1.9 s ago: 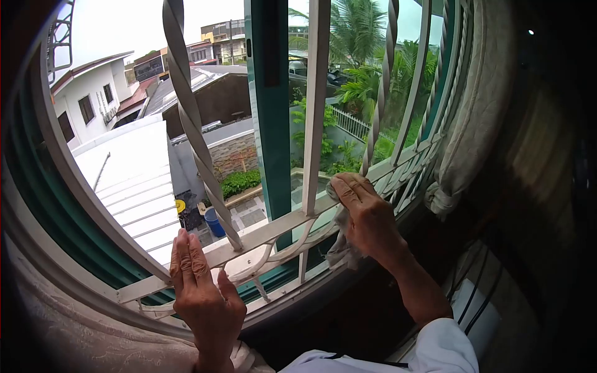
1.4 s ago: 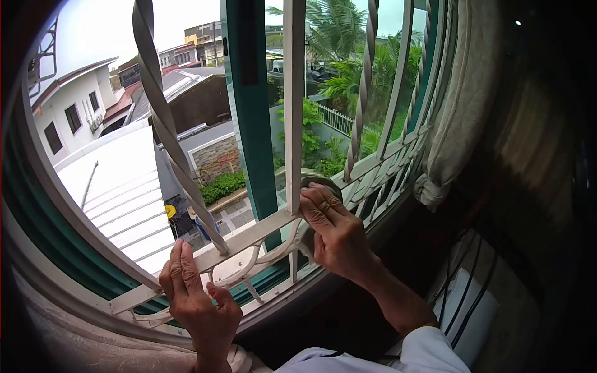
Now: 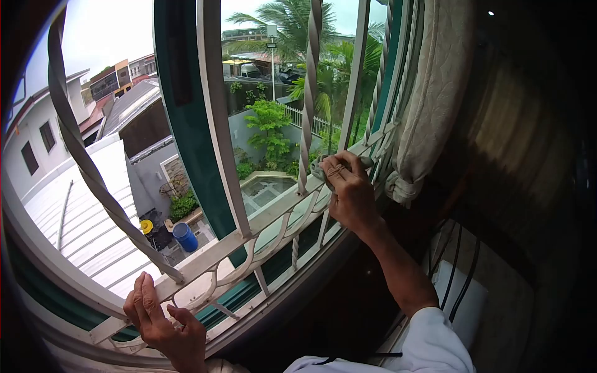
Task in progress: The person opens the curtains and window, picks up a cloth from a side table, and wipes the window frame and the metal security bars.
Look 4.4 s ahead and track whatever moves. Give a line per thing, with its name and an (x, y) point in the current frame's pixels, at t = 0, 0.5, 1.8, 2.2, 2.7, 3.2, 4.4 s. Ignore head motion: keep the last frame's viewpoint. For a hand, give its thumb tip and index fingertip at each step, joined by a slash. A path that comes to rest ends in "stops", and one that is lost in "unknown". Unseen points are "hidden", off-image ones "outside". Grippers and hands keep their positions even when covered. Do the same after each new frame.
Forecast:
grey cleaning cloth: (330, 168) (327, 179) (352, 146) (345, 157) (386, 154) (371, 144) (388, 134)
left hand: (165, 311)/(144, 273) (164, 307)/(144, 273) (304, 224)/(291, 182) (303, 221)/(290, 180) (371, 187)/(364, 154) (370, 161)/(361, 140) (366, 177)/(363, 150)
right hand: (330, 187)/(320, 164) (326, 192)/(309, 169) (352, 165)/(347, 145) (354, 170)/(345, 146) (390, 153)/(384, 140) (373, 147)/(368, 131) (389, 140)/(384, 126)

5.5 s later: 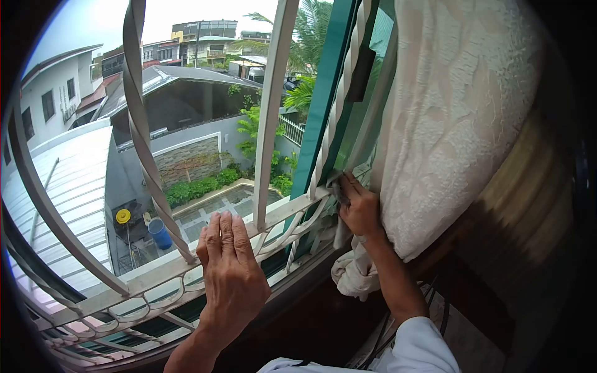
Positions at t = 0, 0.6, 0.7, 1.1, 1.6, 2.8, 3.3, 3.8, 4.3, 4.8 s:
grey cleaning cloth: (340, 193) (323, 216) (292, 220) (284, 229) (267, 302) (238, 355) (278, 356) (290, 346) (242, 366) outside
left hand: (245, 258)/(234, 219) (236, 271)/(231, 221) (235, 270)/(231, 220) (242, 297)/(248, 253) (225, 333)/(222, 316) (177, 328)/(179, 331) (224, 351)/(218, 347) (268, 356)/(274, 370) (232, 367)/outside outside
right hand: (342, 199)/(339, 175) (324, 223)/(324, 197) (301, 233)/(296, 203) (287, 240)/(276, 214) (281, 282)/(269, 258) (294, 350)/(291, 345) (321, 338)/(313, 341) (310, 341)/(289, 333) (253, 358)/(243, 351) outside/(159, 367)

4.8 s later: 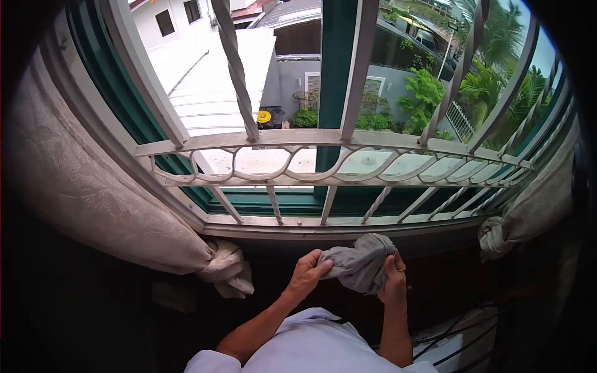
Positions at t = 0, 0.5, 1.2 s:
grey cleaning cloth: (360, 264) (272, 266) (258, 262)
left hand: (329, 259)/(328, 263) (268, 245)/(270, 242) (248, 242)/(246, 245)
right hand: (391, 252)/(379, 241) (304, 265)/(311, 241) (263, 258)/(262, 258)

